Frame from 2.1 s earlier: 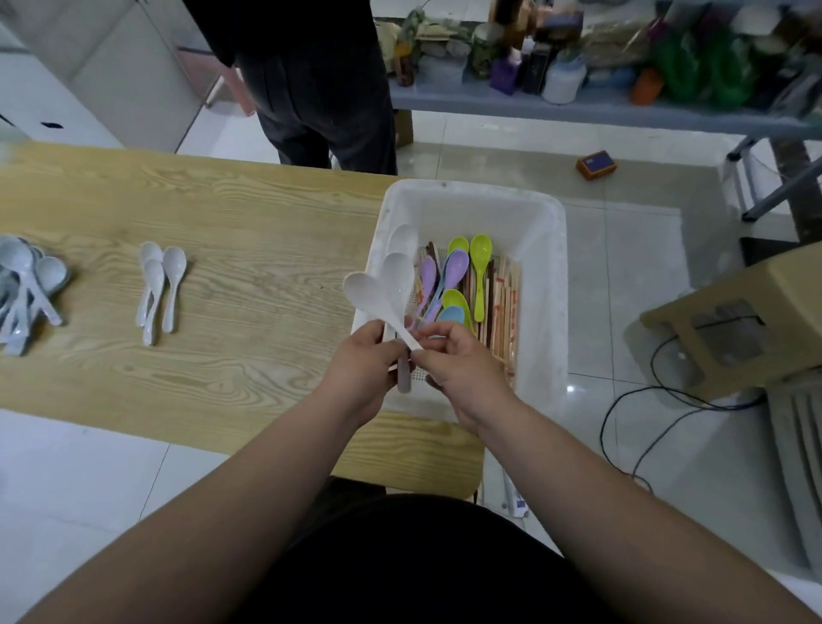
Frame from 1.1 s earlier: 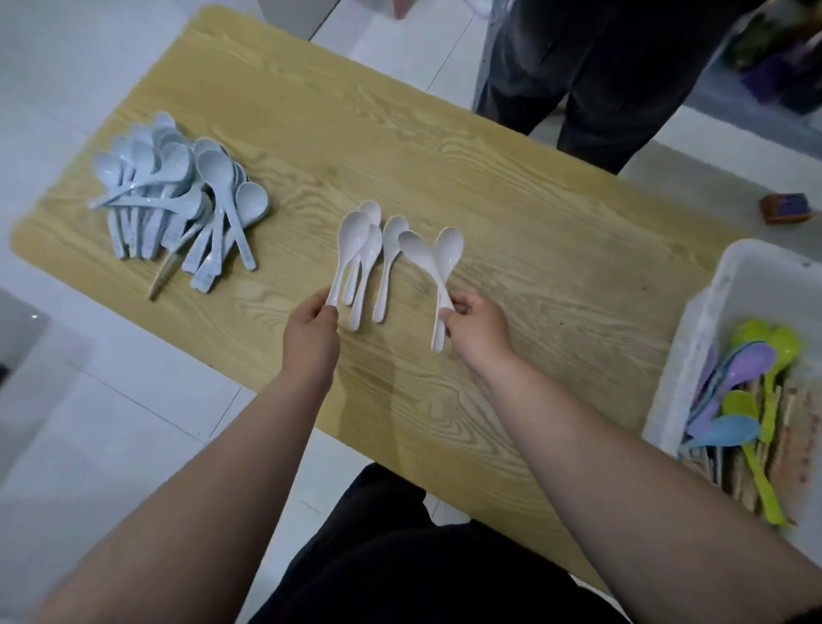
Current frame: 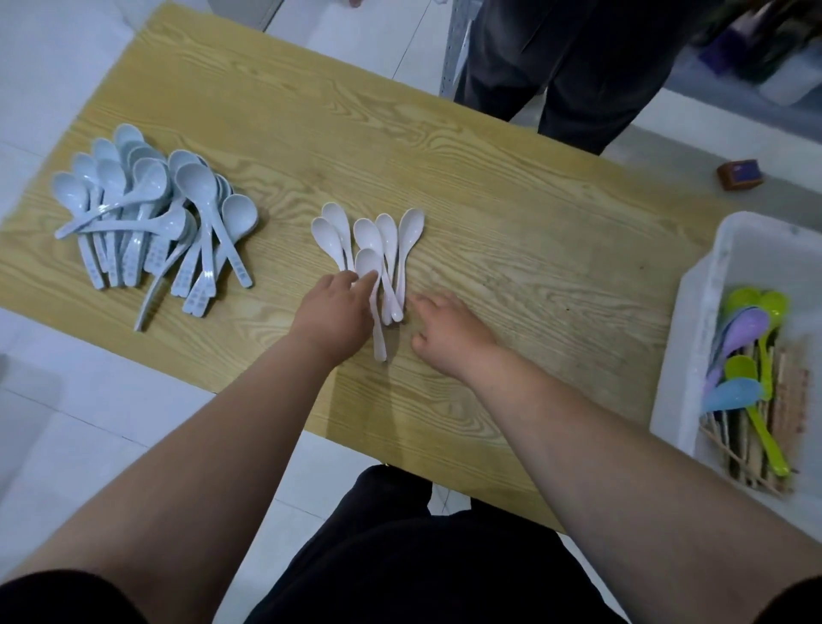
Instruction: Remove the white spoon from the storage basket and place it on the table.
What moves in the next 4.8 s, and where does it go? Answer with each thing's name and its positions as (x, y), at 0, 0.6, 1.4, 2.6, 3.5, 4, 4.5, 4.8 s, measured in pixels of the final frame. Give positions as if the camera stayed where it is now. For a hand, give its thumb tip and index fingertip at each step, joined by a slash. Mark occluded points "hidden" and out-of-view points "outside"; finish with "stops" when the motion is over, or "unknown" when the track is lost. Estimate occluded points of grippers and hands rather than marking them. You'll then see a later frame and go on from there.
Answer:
lime green spoon: (755, 414) (755, 414) (744, 379) outside (506, 326) (480, 297) (488, 302) (488, 302)
blue and green spoon pair: (748, 371) (748, 371) (727, 389) (761, 361) (452, 310) (451, 289) (468, 284) (462, 297)
left hand: (364, 314)/(367, 276) (684, 406)/(679, 374) (704, 394)/(700, 368) (796, 383)/(792, 375) (454, 318)/(454, 309) (445, 316)/(445, 285) (470, 328)/(472, 303) (561, 352)/(575, 326)
right hand: (415, 328)/(410, 289) (721, 436)/(713, 405) (755, 416)/(763, 375) outside (499, 329)/(496, 324) (475, 317)/(480, 298) (500, 345)/(496, 315) (659, 374)/(648, 351)

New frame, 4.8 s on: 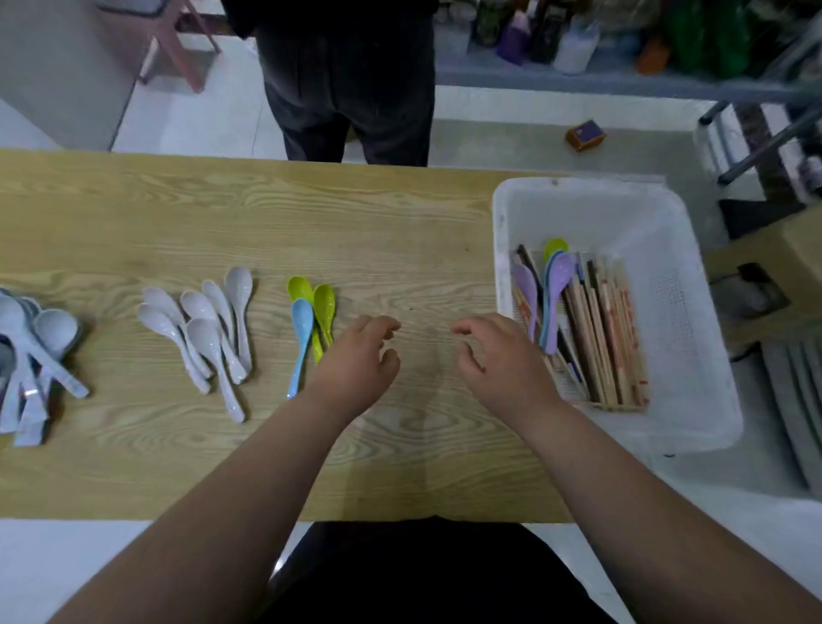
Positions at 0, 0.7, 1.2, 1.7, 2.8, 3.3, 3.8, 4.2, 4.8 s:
purple and blue spoon pair: (554, 293) (554, 281) (552, 289) (587, 292) (353, 323) (345, 305) (338, 306) (334, 306) (332, 325)
purple spoon: (528, 296) (533, 286) (527, 286) (559, 291) hidden (274, 296) (277, 311) stops
lime green spoon: (555, 248) (555, 248) (556, 265) (585, 310) (309, 329) (285, 309) (290, 367) stops
left hand: (388, 354)/(395, 326) (537, 320)/(526, 314) (543, 322)/(526, 311) (571, 315)/(576, 318) (329, 339)/(331, 353) (294, 333)/(285, 334) (276, 362)/(272, 329) (233, 381)/(229, 355) (298, 416)/(299, 366)
right hand: (466, 344)/(455, 327) (548, 320)/(558, 318) (580, 320)/(575, 325) (607, 341)/(596, 348) (353, 354)/(351, 358) (354, 340)/(354, 342) (316, 368)/(334, 318) (284, 375)/(293, 326) (322, 375)/(344, 334)

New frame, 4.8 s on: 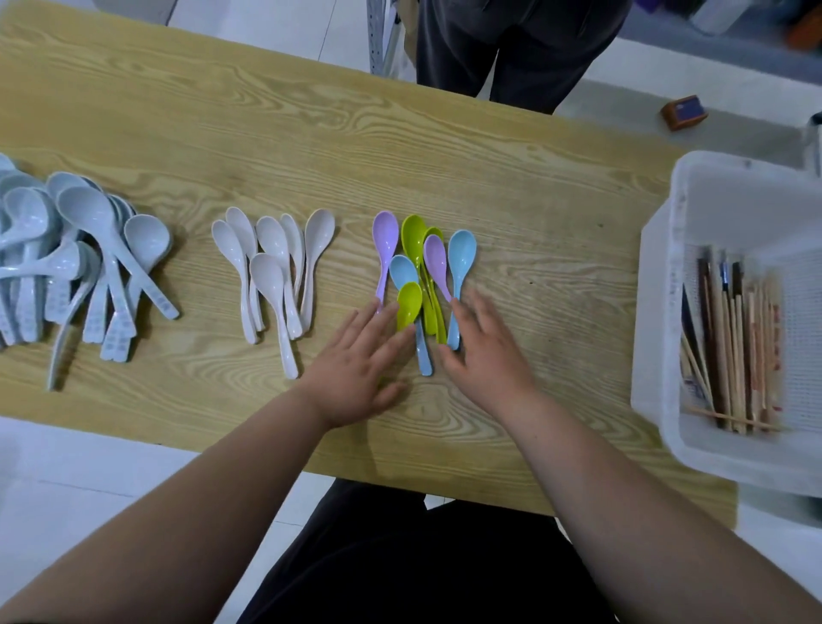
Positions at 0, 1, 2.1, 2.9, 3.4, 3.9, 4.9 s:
bunch of chopsticks: (692, 354) (692, 354) (700, 326) (677, 313) (686, 318) (580, 310) (552, 332)
left hand: (402, 379)/(406, 326) (657, 370)/(657, 327) (695, 380)/(690, 379) (694, 338)/(679, 336) (702, 331)/(688, 324) (597, 324)/(598, 312) (533, 374)/(542, 341)
right hand: (438, 341)/(457, 298) (729, 377)/(711, 349) outside (811, 411)/(809, 378) (819, 414)/(813, 377) (685, 413)/(668, 378) (660, 404)/(660, 377)

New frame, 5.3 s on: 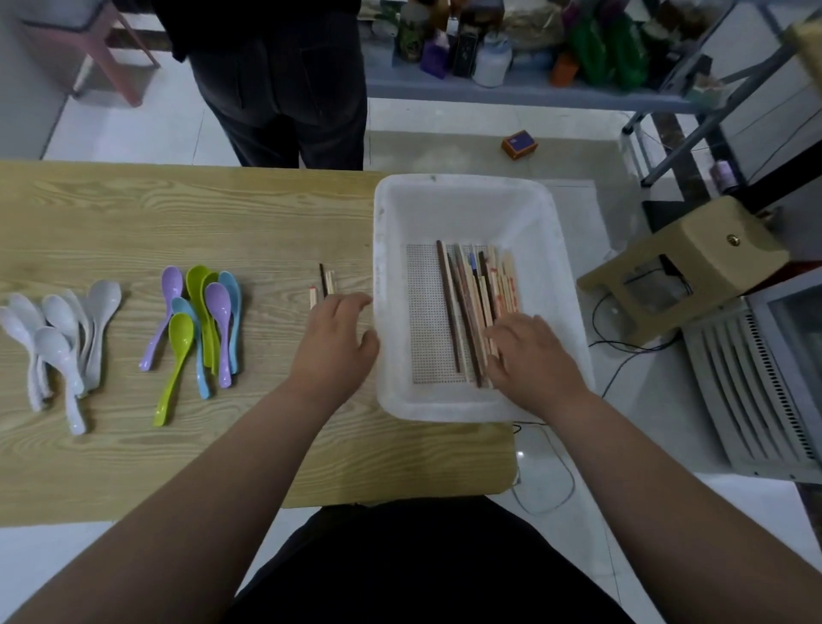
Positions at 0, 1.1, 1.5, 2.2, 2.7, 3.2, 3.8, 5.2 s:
bunch of chopsticks: (456, 309) (452, 310) (450, 308) (444, 295) (448, 294) (413, 271) (315, 330) (314, 342)
left hand: (366, 335)/(363, 303) (463, 331)/(439, 322) (465, 334)/(439, 326) (442, 332)/(434, 335) (445, 335)/(435, 334) (425, 311)/(427, 314) (314, 365)/(298, 363) (479, 332)/(451, 319)
right hand: (494, 358)/(488, 333) (539, 359)/(529, 327) (537, 361)/(529, 329) (539, 357)/(529, 330) (538, 359)/(531, 333) (477, 370)/(478, 355) (412, 382)/(423, 389) (541, 354)/(531, 326)

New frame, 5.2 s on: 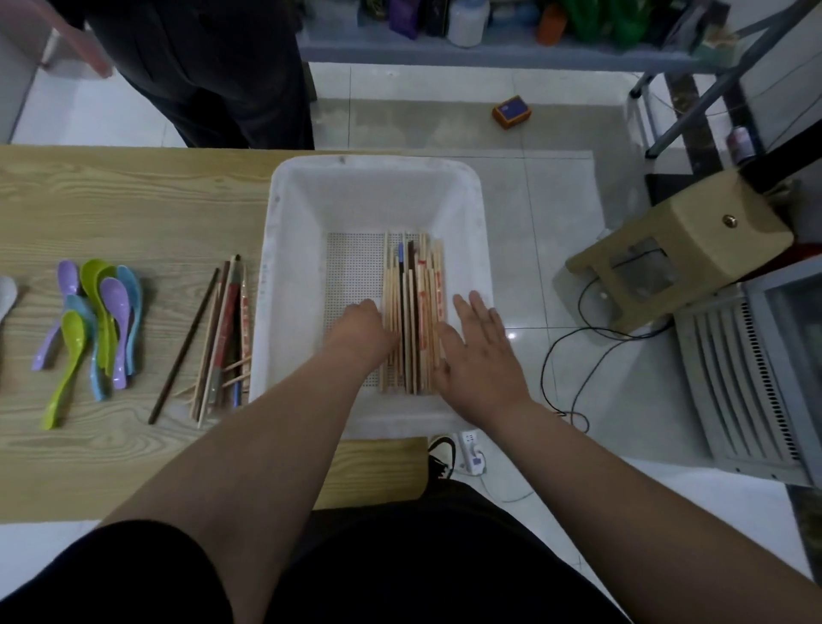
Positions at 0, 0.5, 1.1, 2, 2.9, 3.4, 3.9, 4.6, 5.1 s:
bunch of chopsticks: (394, 313) (395, 310) (381, 310) (384, 294) (186, 310) (202, 327) (208, 333) (205, 343) (205, 343)
bunch of chopsticks: (414, 315) (414, 315) (414, 315) (414, 315) (414, 315) (414, 315) (414, 315) (414, 315) (406, 299)
left hand: (397, 332)/(372, 317) (405, 335)/(370, 314) (382, 335)/(348, 314) (354, 335)/(348, 328) (171, 363)/(162, 369) (206, 377)/(183, 345) (205, 390)/(204, 345) (205, 356)/(192, 321) (321, 372)/(323, 334)
right hand: (449, 362)/(446, 329) (448, 359)/(446, 329) (446, 361)/(445, 332) (445, 364)/(446, 339) (282, 393)/(301, 376) (284, 394)/(307, 384) (289, 393)/(306, 388) (337, 359)/(354, 331) (407, 343)/(413, 322)

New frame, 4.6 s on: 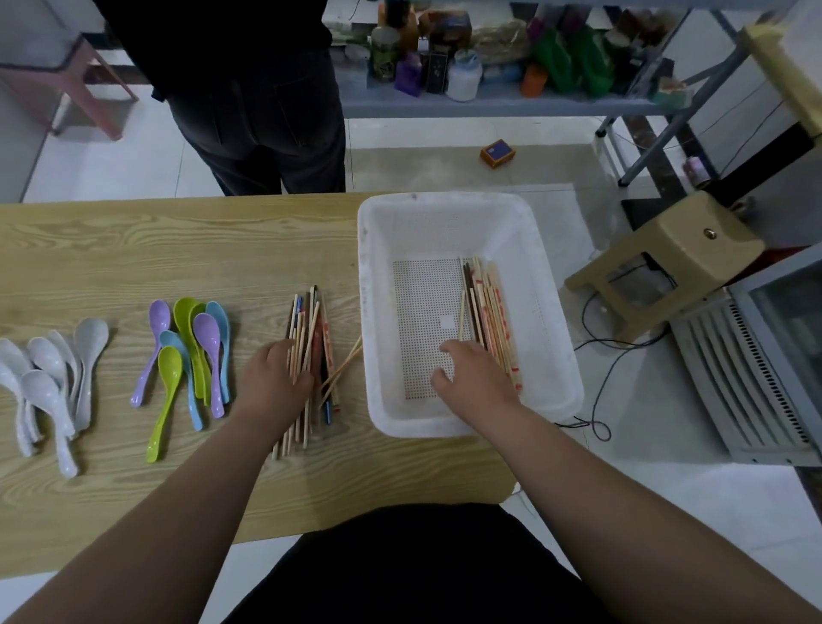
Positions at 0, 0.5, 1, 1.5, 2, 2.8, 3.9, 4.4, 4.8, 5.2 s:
bunch of chopsticks: (475, 309) (472, 314) (455, 326) (452, 318) (457, 288) (331, 334) stops
bunch of wrapped chopsticks: (497, 322) (497, 322) (497, 322) (497, 322) (497, 322) (497, 322) (490, 302) (469, 311) (471, 310) (439, 296)
left hand: (305, 376)/(288, 346) (424, 378)/(415, 347) (422, 377)/(417, 351) (420, 378)/(418, 354) (383, 395)/(381, 353) (257, 475)/(276, 420) (423, 388)/(420, 356) (417, 387)/(416, 361) (414, 388)/(415, 363) (379, 387)/(369, 338)
right hand: (436, 366)/(442, 342) (481, 351)/(481, 333) (454, 348)/(470, 337) (473, 352)/(467, 355) (462, 319)/(465, 325) (321, 387)/(346, 356) (486, 365)/(505, 331) (484, 348)/(484, 337) (485, 339)/(483, 340) (432, 305)/(430, 315)

